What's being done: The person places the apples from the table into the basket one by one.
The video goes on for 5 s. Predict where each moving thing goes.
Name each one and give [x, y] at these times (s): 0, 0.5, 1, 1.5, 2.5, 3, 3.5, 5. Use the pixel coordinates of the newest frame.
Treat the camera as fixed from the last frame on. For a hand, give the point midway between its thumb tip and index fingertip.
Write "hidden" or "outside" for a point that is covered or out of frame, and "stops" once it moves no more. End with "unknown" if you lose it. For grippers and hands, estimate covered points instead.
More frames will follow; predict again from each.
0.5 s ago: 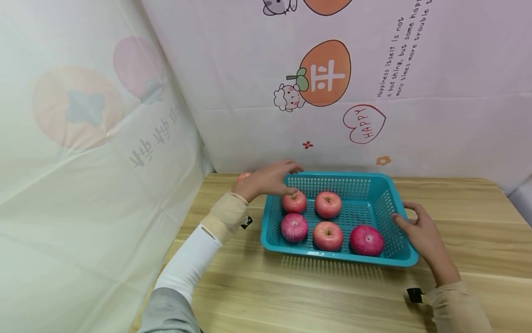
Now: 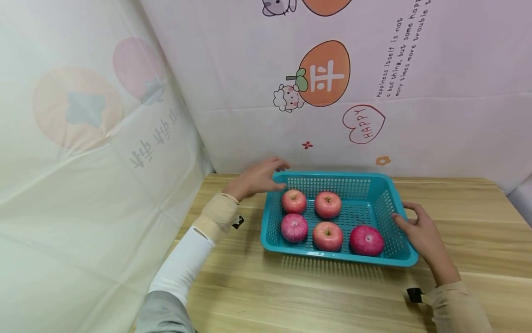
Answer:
left hand: [294, 178] [283, 174] [277, 172] [270, 171] [264, 174] [261, 175] [260, 178] [259, 182]

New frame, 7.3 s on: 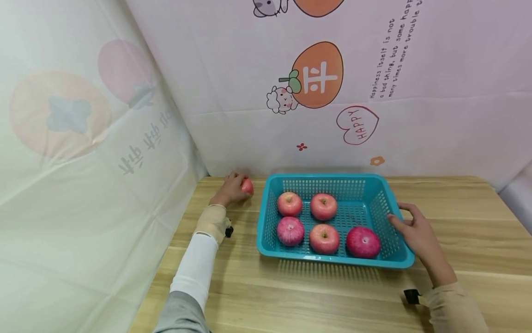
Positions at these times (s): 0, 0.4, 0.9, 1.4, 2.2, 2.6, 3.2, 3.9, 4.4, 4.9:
red apple: [245, 187] [244, 187] [243, 187] [244, 185] [243, 185] [244, 184] [245, 183] [251, 182] [256, 182] [261, 181]
left hand: [254, 186] [253, 186] [253, 186] [253, 185] [253, 185] [254, 184] [255, 182] [261, 182] [266, 181] [272, 182]

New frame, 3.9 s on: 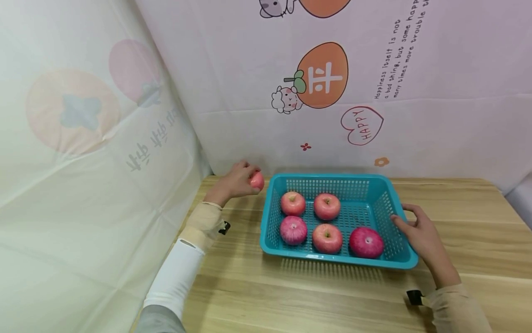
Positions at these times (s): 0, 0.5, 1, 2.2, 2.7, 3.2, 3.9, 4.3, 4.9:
red apple: [255, 181] [260, 181] [265, 180] [282, 182] [288, 182] [296, 183] [307, 184] [313, 185] [324, 188]
left hand: [265, 181] [270, 181] [276, 181] [293, 183] [300, 184] [308, 184] [318, 185] [324, 186] [335, 189]

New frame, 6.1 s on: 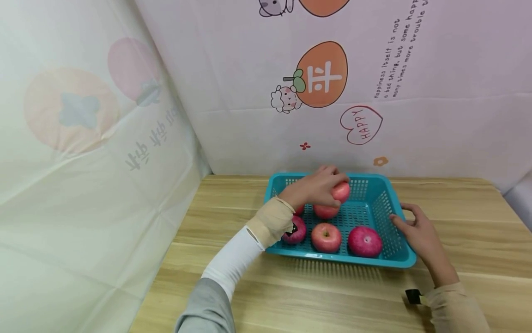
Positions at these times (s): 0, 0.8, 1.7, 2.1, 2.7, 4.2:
red apple: [340, 191] [351, 196] [359, 200] [363, 203] [367, 207] [365, 211]
left hand: [350, 194] [362, 197] [370, 203] [373, 206] [377, 209] [377, 212]

